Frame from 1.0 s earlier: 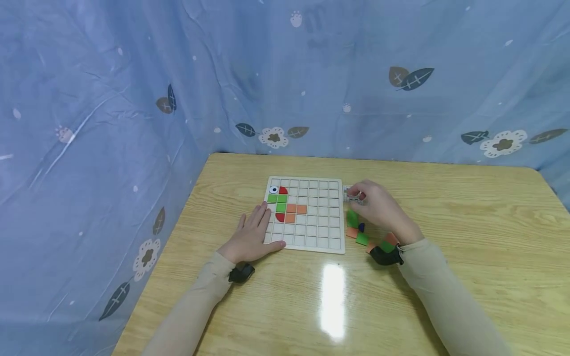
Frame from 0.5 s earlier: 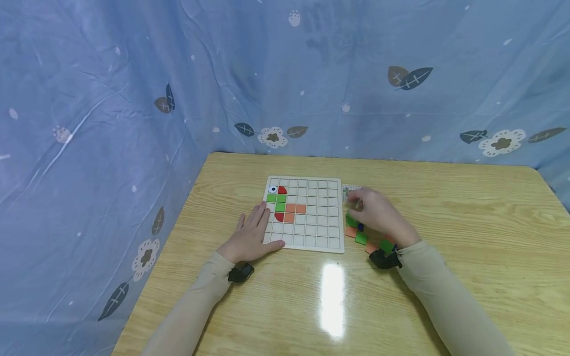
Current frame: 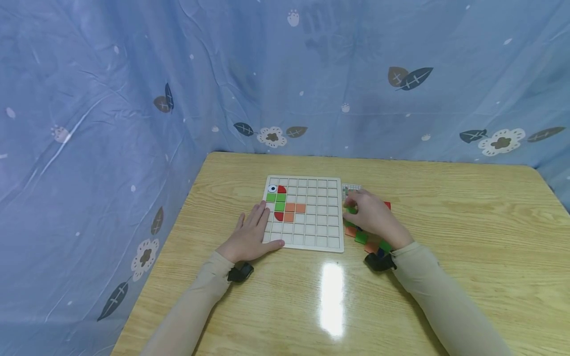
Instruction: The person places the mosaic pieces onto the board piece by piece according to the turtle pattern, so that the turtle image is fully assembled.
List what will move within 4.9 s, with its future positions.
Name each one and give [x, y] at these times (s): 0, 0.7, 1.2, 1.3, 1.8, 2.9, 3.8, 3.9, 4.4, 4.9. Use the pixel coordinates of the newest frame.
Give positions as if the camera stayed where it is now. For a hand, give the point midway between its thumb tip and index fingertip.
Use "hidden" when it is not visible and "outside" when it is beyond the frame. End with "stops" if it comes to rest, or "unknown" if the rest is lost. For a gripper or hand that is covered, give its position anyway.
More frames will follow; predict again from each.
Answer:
green square tile: [352, 211] [352, 211] [350, 208] [347, 208] [320, 210] [301, 216] stops
right hand: [346, 213] [347, 212] [344, 210] [341, 209] [316, 212] [297, 220] [314, 203] [318, 202] [332, 209] [356, 212]

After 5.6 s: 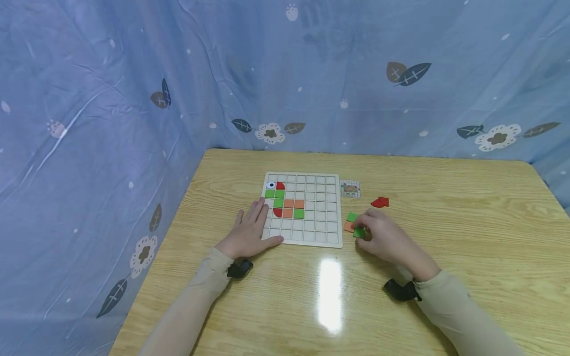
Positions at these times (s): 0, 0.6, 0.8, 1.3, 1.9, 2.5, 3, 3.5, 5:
green square tile: [359, 232] [359, 233] [359, 232] [351, 224] [330, 207] [312, 204] stops
right hand: [359, 237] [359, 238] [358, 237] [350, 227] [328, 209] [311, 208] [308, 208] [305, 214] [347, 225]

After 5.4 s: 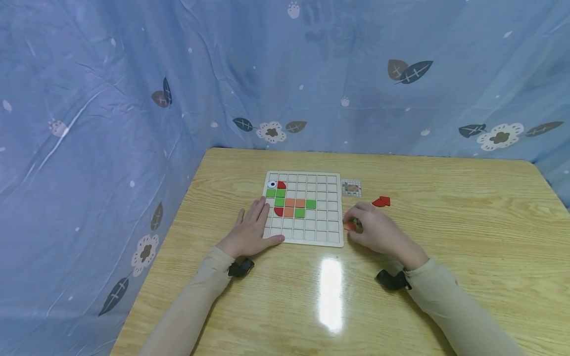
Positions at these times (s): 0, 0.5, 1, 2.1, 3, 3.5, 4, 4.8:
orange square tile: [350, 226] [350, 226] [351, 226] [352, 225] [331, 213] [316, 212] [311, 214] [310, 215]
right hand: [351, 229] [350, 231] [350, 231] [352, 230] [330, 217] [316, 214] [310, 219] [309, 218]

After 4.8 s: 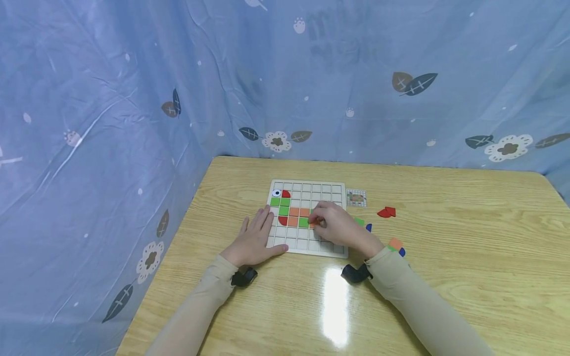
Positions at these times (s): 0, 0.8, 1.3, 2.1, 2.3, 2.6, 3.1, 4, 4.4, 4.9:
orange square tile: [395, 243] [395, 243] [395, 243] [394, 243] [394, 242] [394, 243] [391, 242] [364, 227] [341, 217] [325, 214]
right hand: [314, 226] [350, 216] [381, 221] [396, 245] [395, 244] [397, 245] [393, 246] [366, 229] [342, 221] [327, 215]

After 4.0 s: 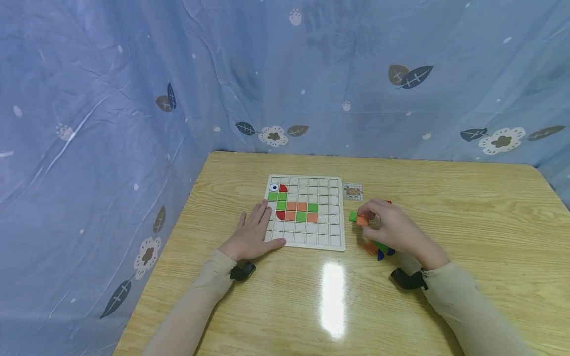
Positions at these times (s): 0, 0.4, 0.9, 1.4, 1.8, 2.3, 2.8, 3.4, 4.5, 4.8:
orange square tile: [362, 221] [338, 211] [323, 208] stops
right hand: [363, 223] [339, 215] [324, 210] [324, 210] [325, 210] [330, 220] [347, 228] [367, 228] [352, 218] [352, 220]

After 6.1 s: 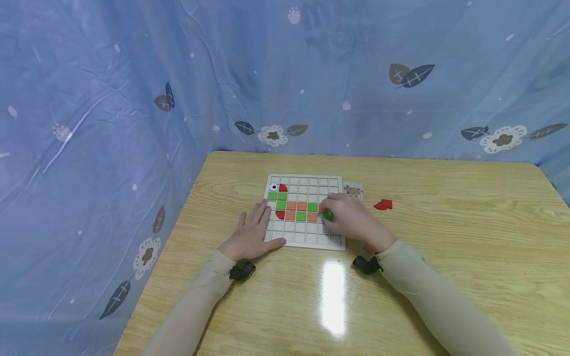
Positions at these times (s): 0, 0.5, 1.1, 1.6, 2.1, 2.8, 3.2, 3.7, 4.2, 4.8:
right hand: [326, 219] [321, 221] [321, 221] [325, 219] [356, 200] [393, 194] [390, 203] stops

